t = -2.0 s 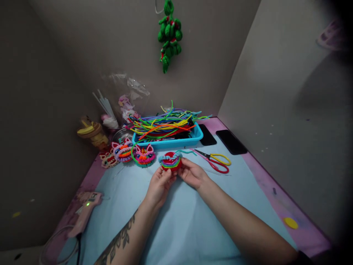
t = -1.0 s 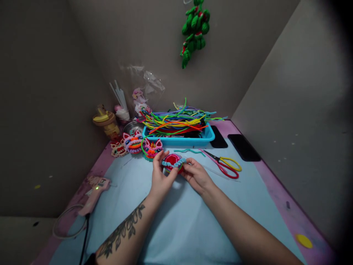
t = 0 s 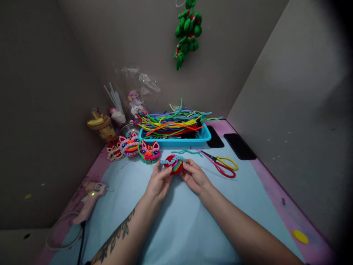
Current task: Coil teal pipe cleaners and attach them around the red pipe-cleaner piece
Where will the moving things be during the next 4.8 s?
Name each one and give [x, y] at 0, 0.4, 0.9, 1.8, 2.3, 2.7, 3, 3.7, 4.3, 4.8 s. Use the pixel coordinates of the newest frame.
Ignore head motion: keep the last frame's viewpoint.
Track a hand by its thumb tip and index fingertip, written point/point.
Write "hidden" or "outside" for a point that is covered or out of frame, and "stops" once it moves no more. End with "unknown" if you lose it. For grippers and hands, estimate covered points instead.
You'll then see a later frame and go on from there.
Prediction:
left hand: [172, 167]/[163, 158] [170, 164]/[160, 155] [175, 168]/[156, 153] [178, 170]/[161, 154] [177, 169]/[161, 154] [179, 170]/[163, 154] [177, 168]/[159, 154] [177, 168]/[161, 154] [179, 170]/[162, 155] [177, 169]/[157, 154]
right hand: [182, 164]/[187, 163] [177, 169]/[181, 165] [182, 170]/[183, 165] [184, 164]/[182, 166] [185, 164]/[181, 165] [185, 163]/[184, 166] [185, 166]/[183, 162] [185, 164]/[182, 165] [186, 163]/[183, 166] [184, 169]/[179, 165]

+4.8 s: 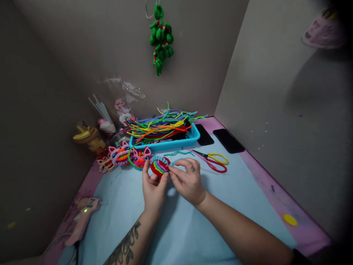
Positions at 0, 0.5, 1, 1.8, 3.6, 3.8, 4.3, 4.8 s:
red rainbow-striped pipe-cleaner piece with teal coils: [160, 166] [159, 165] [164, 166] [160, 165] [168, 167] [168, 166] [161, 168] [162, 171]
left hand: [167, 173]/[147, 160] [162, 170]/[146, 160] [168, 172]/[153, 159] [158, 168]/[149, 160] [167, 176]/[158, 159] [164, 175]/[156, 158] [159, 171]/[150, 157] [166, 176]/[152, 156]
right hand: [174, 172]/[169, 169] [177, 166]/[173, 159] [176, 165]/[172, 164] [181, 160]/[179, 160] unknown

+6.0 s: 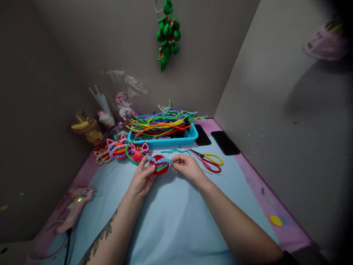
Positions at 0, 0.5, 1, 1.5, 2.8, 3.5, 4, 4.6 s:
red rainbow-striped pipe-cleaner piece with teal coils: [159, 164] [160, 164] [166, 163] [165, 174] [155, 162] outside outside outside
left hand: [156, 165]/[150, 154] [156, 164]/[151, 155] [158, 164]/[156, 157] [162, 167]/[163, 161] [153, 159]/[155, 149] outside/[142, 228] outside outside
right hand: [172, 166]/[172, 162] [169, 166]/[172, 163] [174, 164]/[178, 162] [170, 168]/[173, 165] [159, 163]/[164, 155] outside outside outside

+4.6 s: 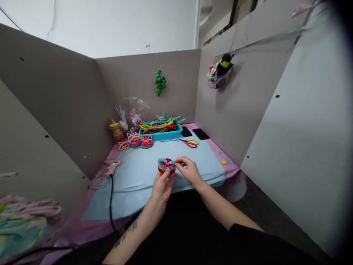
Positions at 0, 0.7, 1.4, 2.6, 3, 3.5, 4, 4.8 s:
red rainbow-striped pipe-cleaner piece with teal coils: [167, 166] [167, 167] [168, 166] [165, 152] [167, 154] [171, 161] [167, 167] [162, 165]
left hand: [170, 168]/[167, 165] [167, 167]/[168, 166] [171, 169]/[170, 167] [167, 155]/[167, 153] [171, 158]/[171, 155] [160, 161]/[158, 156] [167, 162]/[167, 156] [161, 161]/[161, 161]
right hand: [176, 164]/[175, 164] [176, 166]/[175, 165] [177, 167]/[177, 165] [172, 155]/[171, 150] [176, 156]/[174, 152] [173, 158]/[173, 156] [170, 161]/[166, 160] [164, 163]/[165, 166]

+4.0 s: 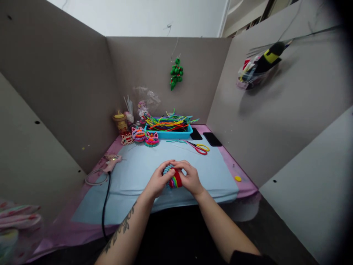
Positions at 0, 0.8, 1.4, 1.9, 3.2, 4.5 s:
red rainbow-striped pipe-cleaner piece with teal coils: [174, 177] [168, 173] [172, 167] [175, 164] stops
left hand: [174, 171]/[174, 162] [167, 168]/[167, 166] [167, 169]/[168, 164] [168, 169]/[169, 167] [166, 168]/[166, 167] [166, 170]/[164, 168]
right hand: [178, 170]/[174, 168] [171, 171]/[170, 174] [172, 171]/[171, 172] [172, 171]/[169, 169] stops

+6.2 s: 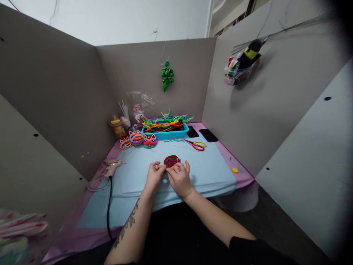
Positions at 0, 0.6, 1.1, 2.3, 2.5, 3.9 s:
red rainbow-striped pipe-cleaner piece with teal coils: [172, 163] [172, 163] [172, 163] [168, 166] [168, 166] [163, 165]
left hand: [166, 164]/[159, 163] [167, 165]/[162, 166] [168, 166]/[163, 165] [162, 165]/[159, 161] [164, 165]/[162, 162] [157, 167]/[155, 162]
right hand: [169, 172]/[166, 170] [170, 171]/[167, 171] [171, 171]/[167, 171] [176, 162]/[176, 163] [175, 160]/[175, 162] [172, 168]/[169, 161]

